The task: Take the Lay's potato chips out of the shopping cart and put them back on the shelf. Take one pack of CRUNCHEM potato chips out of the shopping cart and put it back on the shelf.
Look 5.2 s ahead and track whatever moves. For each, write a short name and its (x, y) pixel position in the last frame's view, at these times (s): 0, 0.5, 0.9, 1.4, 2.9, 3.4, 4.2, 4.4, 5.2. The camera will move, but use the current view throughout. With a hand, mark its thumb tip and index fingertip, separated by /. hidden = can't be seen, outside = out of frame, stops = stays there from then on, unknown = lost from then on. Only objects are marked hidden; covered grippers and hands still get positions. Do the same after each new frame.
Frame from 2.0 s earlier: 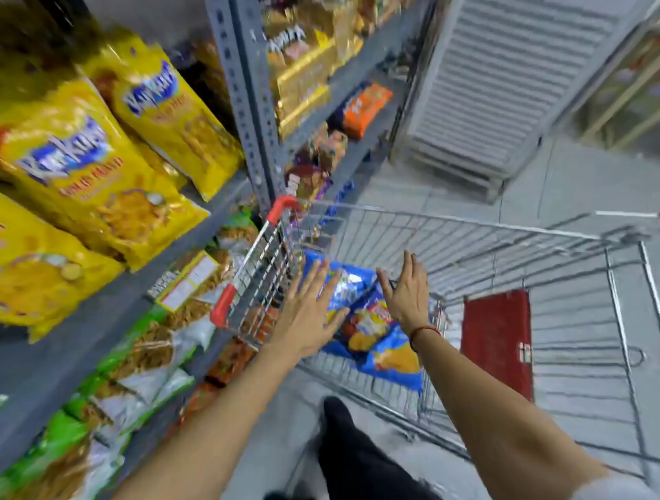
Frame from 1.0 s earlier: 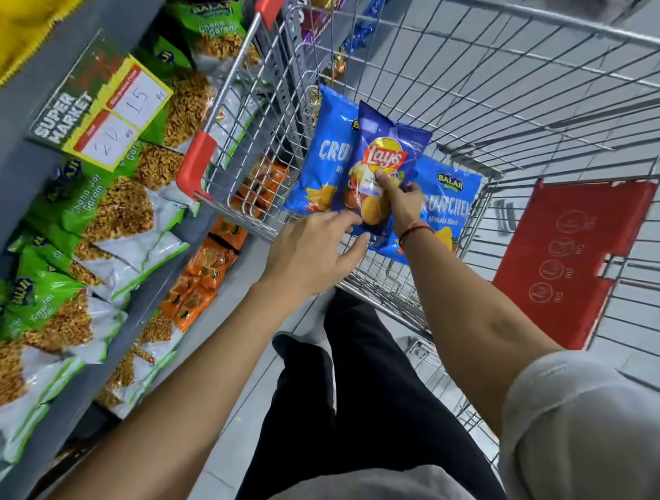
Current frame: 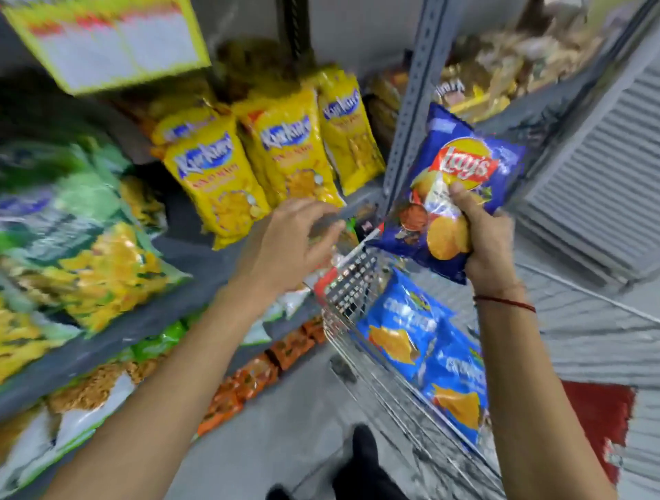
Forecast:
blue Balaji Crunchem chips bag: (402, 325) (402, 325) (402, 325) (402, 325) (402, 325) (408, 312) (399, 319) (408, 308) outside
right hand: (448, 189)/(454, 186) outside unknown

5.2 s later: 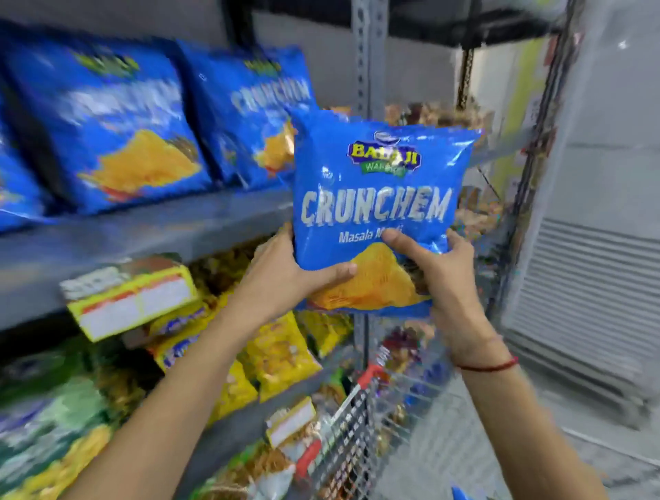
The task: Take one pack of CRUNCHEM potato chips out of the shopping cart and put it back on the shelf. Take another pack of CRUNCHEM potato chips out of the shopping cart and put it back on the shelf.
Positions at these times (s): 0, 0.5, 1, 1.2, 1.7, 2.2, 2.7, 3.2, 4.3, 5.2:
blue Balaji Crunchem chips bag: (376, 216) (149, 95) (134, 133) (132, 130) (136, 140) stops
blue Balaji Crunchem chips bag: outside outside outside outside outside outside outside outside (305, 219) outside
left hand: (357, 269)/(324, 226) (154, 151)/(102, 120) (130, 170)/(94, 165) (118, 167)/(50, 149) (357, 368)/(350, 352) outside/(435, 499) outside outside (286, 293)/(252, 246) outside
right hand: (382, 239)/(395, 225) (169, 110)/(193, 106) (149, 127)/(180, 135) (180, 141)/(214, 137) (397, 341)/(404, 337) outside outside outside (336, 237)/(341, 240) outside

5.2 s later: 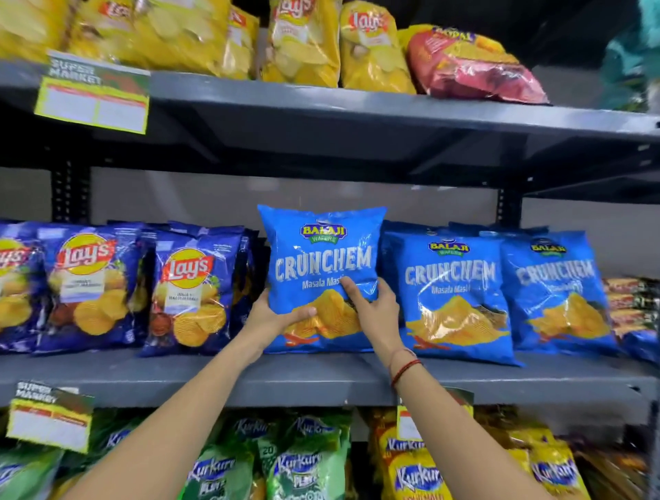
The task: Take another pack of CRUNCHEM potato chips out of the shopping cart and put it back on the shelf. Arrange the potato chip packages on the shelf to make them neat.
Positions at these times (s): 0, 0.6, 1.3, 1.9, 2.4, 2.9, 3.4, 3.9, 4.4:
dark blue Lay's chips bag: (191, 292) (191, 292) (191, 292) (199, 282) (191, 286) (178, 288) stops
left hand: (315, 310)/(297, 286) (317, 311)/(287, 297) (188, 363)/(181, 349) (172, 388)/(168, 363) (179, 374)/(177, 357) (308, 334)/(285, 284) (313, 321)/(278, 263) (465, 318)/(400, 275) (452, 331)/(417, 293)
right hand: (344, 279)/(358, 280) (346, 281)/(380, 273) (213, 315)/(246, 290) (171, 339)/(214, 301) (206, 317)/(242, 294) (337, 291)/(363, 281) (360, 291)/(394, 262) (466, 289)/(506, 277) (466, 300)/(466, 294)

